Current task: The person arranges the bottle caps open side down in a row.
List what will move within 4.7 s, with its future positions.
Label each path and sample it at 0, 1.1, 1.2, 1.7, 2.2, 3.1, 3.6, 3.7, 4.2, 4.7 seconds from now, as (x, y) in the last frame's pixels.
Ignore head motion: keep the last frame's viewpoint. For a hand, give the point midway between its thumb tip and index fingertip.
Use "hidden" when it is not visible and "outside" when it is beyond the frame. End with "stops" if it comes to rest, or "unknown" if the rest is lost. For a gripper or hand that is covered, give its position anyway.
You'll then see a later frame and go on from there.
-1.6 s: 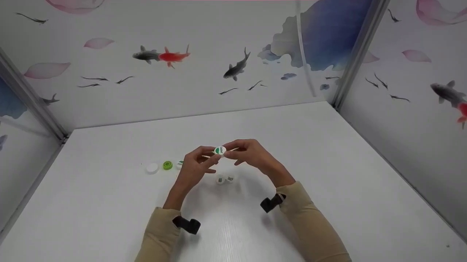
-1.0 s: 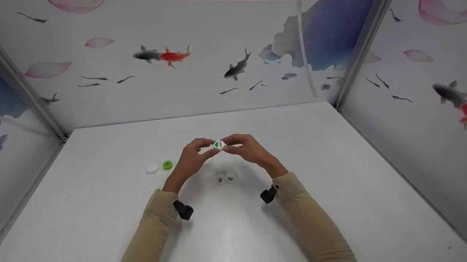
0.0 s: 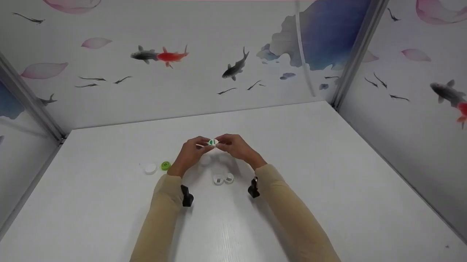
white bottle cap with green logo: (213, 143) (214, 152) (214, 152) (216, 156) stops
white bottle cap with gray square mark: (218, 180) (218, 180) (218, 180) (218, 180) (218, 180) (218, 180) (218, 180) (218, 180) (219, 179) (216, 169)
left hand: (217, 145) (218, 154) (217, 155) (219, 158) (217, 151) (214, 168) (219, 178) (219, 178) (221, 180) (219, 169)
right hand: (219, 144) (221, 153) (221, 154) (223, 157) (222, 152) (225, 164) (226, 177) (226, 178) (225, 180) (223, 169)

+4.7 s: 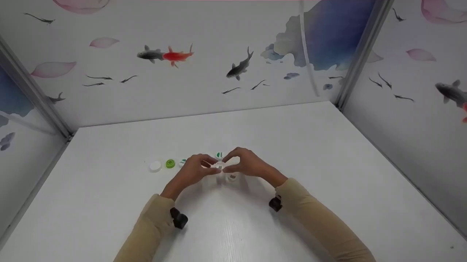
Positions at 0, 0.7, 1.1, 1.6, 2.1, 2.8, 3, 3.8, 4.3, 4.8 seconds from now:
white bottle cap with gray square mark: (220, 167) (221, 151) (220, 151) (220, 152) (221, 153) (221, 153) (221, 154) (222, 153) (225, 153) (226, 154)
left hand: (223, 167) (224, 152) (223, 152) (223, 153) (222, 150) (224, 155) (224, 156) (226, 155) (228, 154) (230, 157)
right hand: (226, 167) (227, 153) (227, 152) (227, 152) (229, 153) (229, 154) (228, 154) (231, 152) stops

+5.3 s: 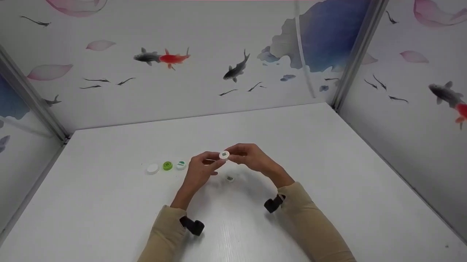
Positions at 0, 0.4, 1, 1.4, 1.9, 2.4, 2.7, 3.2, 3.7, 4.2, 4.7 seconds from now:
left hand: (228, 158) (231, 151) (230, 149) (229, 150) (229, 154) (228, 157) (226, 153) (224, 151) (227, 162) (228, 174) (230, 178)
right hand: (230, 156) (233, 150) (232, 148) (232, 149) (232, 153) (233, 156) (234, 153) (235, 152) (235, 159) (238, 170) (236, 175)

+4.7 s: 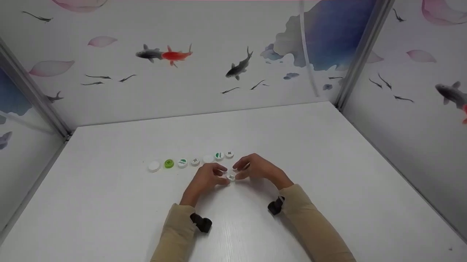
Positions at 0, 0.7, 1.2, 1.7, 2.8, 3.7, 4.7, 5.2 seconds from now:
white bottle cap with gray square mark: (231, 176) (232, 176) (232, 178) (229, 161) (229, 158) (229, 154) stops
left hand: (232, 176) (234, 179) (234, 180) (233, 163) (233, 158) (231, 155) (234, 154) (236, 156)
right hand: (238, 174) (238, 177) (238, 179) (234, 162) (235, 158) (235, 155) stops

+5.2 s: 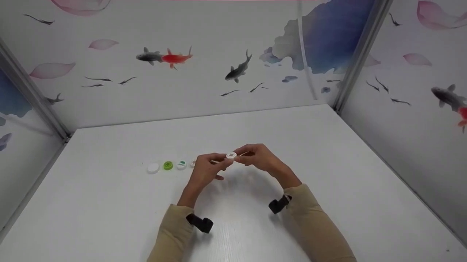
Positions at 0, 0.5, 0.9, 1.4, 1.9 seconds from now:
white bottle cap with gray square mark: (231, 155) (240, 145) (240, 144) (240, 147) (239, 152)
left hand: (235, 158) (243, 148) (243, 148) (242, 151) (241, 155)
right hand: (237, 157) (246, 147) (245, 146) (245, 150) (245, 154)

